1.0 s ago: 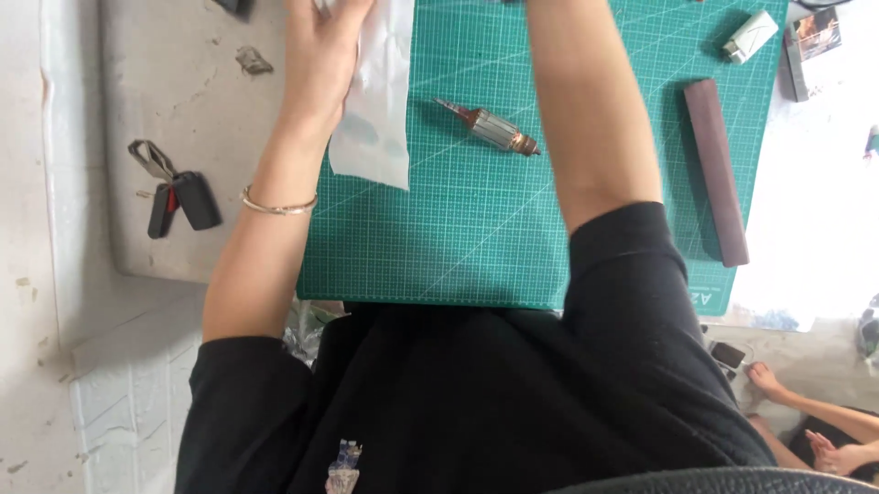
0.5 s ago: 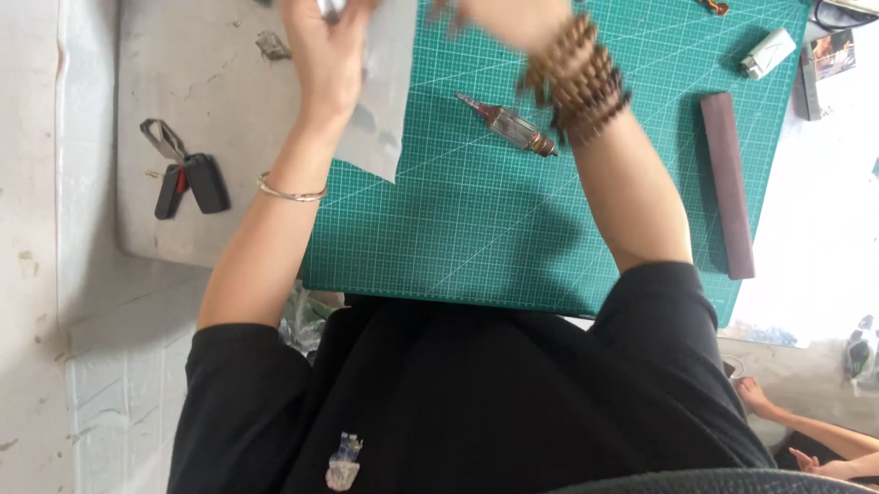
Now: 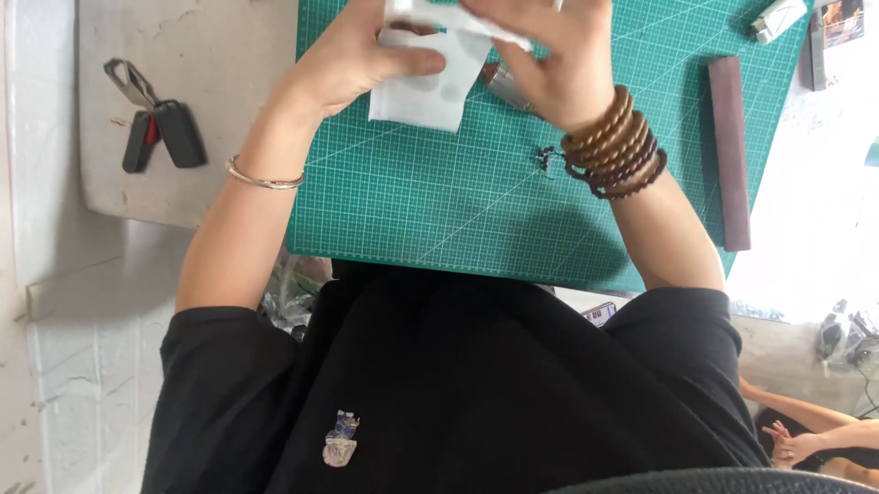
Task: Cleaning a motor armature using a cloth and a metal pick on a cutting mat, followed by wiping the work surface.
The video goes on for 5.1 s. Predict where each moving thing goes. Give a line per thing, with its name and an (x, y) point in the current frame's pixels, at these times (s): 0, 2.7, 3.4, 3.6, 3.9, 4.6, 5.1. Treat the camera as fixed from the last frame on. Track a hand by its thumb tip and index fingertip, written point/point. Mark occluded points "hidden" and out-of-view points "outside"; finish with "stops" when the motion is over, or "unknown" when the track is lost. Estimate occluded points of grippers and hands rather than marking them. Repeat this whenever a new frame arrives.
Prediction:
metal motor armature: (505, 86) (606, 26) (671, 45) stops
white cloth wipe: hidden outside (516, 103) (563, 106) (567, 119) (563, 127) (582, 123)
left hand: (442, 64)/(435, 39) outside (536, 101)/(508, 124) (543, 113)/(529, 116) (549, 111)/(570, 86) (556, 112)/(563, 85) (588, 125)/(568, 118)

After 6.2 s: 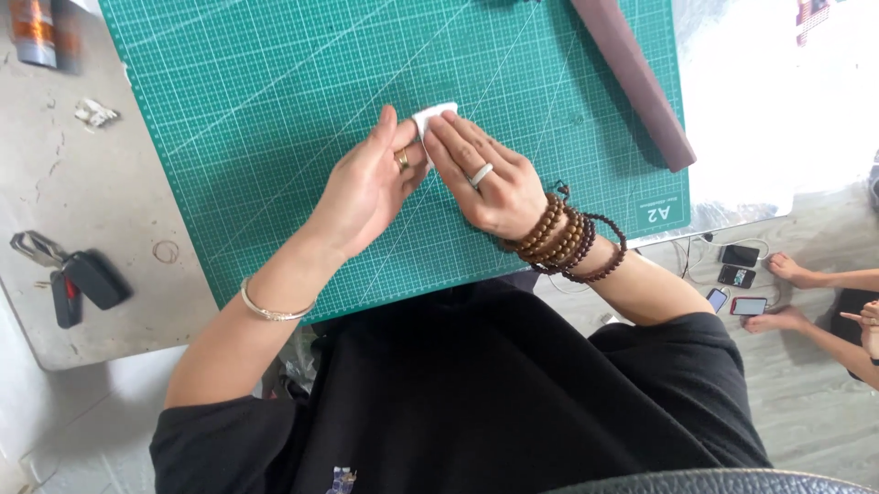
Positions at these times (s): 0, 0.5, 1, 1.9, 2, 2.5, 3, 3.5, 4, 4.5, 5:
white cloth wipe: (433, 123) (467, 139) (464, 76) (424, 25) (405, 124) (386, 31) (405, 48) (425, 65) (368, 184) (481, 116) (597, 109)
left hand: (389, 106)/(446, 110) (408, 148)/(424, 118) (350, 117)/(362, 99) (338, 110)/(356, 100) (328, 107)/(350, 102) (290, 90)/(315, 83) (264, 83)/(291, 75) (229, 79)/(261, 71) (213, 78)/(246, 71) (250, 75)/(277, 70) (264, 74)/(291, 73)
right hand: (436, 155)/(423, 140) (483, 149)/(467, 143) (496, 90)/(470, 63) (469, 54)/(422, 15) (432, 143)/(406, 123) (427, 47)/(385, 26) (477, 30)/(447, 26) (464, 88)/(423, 56) (388, 203)/(359, 196) (496, 140)/(493, 111) (605, 141)/(598, 102)

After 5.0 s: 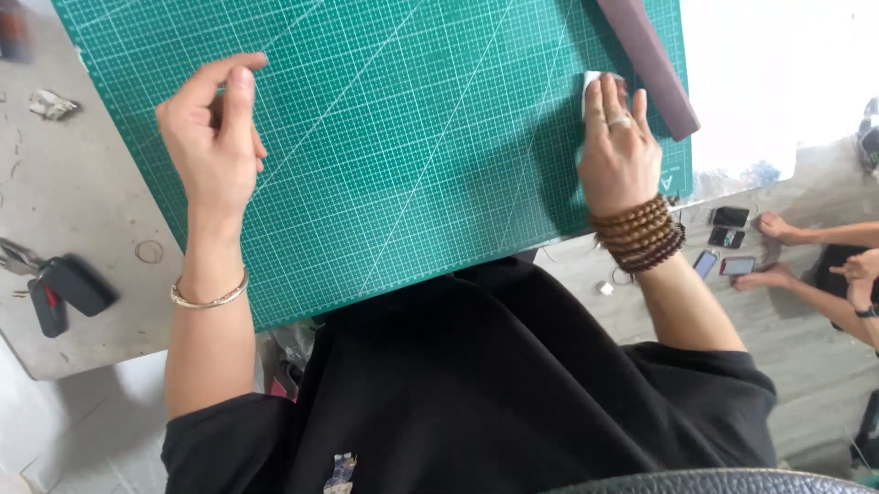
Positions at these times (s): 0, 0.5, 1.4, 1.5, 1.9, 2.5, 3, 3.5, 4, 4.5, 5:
white cloth wipe: (596, 86) (557, 78) (242, 57) (287, 66) (459, 100) (328, 82) outside (382, 91) (368, 208) (453, 184) (445, 209)
left hand: (241, 70)/(270, 66) (260, 83)/(286, 78) (153, 80)/(198, 103) (148, 79)/(194, 101) (180, 81)/(214, 67) (193, 79)/(224, 68) (207, 78)/(237, 68) (193, 83)/(224, 71) (176, 82)/(206, 70) (402, 174)/(414, 146) (426, 206)/(440, 189)
right hand: (604, 121)/(597, 80) (578, 111)/(547, 74) (278, 70)/(241, 51) unknown

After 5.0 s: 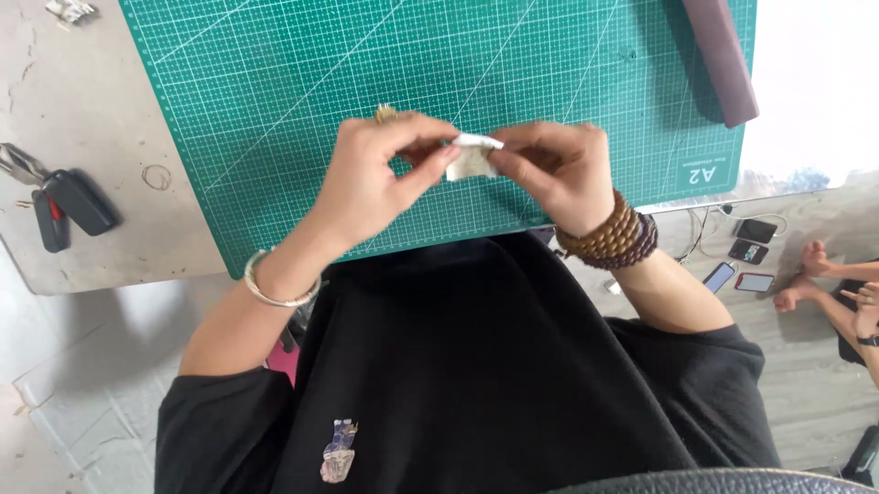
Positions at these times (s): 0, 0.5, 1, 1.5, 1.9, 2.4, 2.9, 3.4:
white cloth wipe: (472, 156) (475, 175) (482, 164) (477, 153) (433, 148) (413, 184) (474, 76) outside
left hand: (453, 149)/(471, 131) (462, 179)/(472, 161) (455, 184)/(461, 177) (323, 211)/(314, 187) (335, 215)/(315, 184) (330, 215)/(314, 177) (320, 209)/(296, 176) (324, 205)/(293, 170)
right hand: (483, 151)/(484, 140) (489, 180)/(483, 162) (495, 176)/(484, 170) (439, 220)/(463, 159) (416, 215)/(423, 155) (393, 241)/(396, 190) (266, 19)/outside (507, 8)/outside

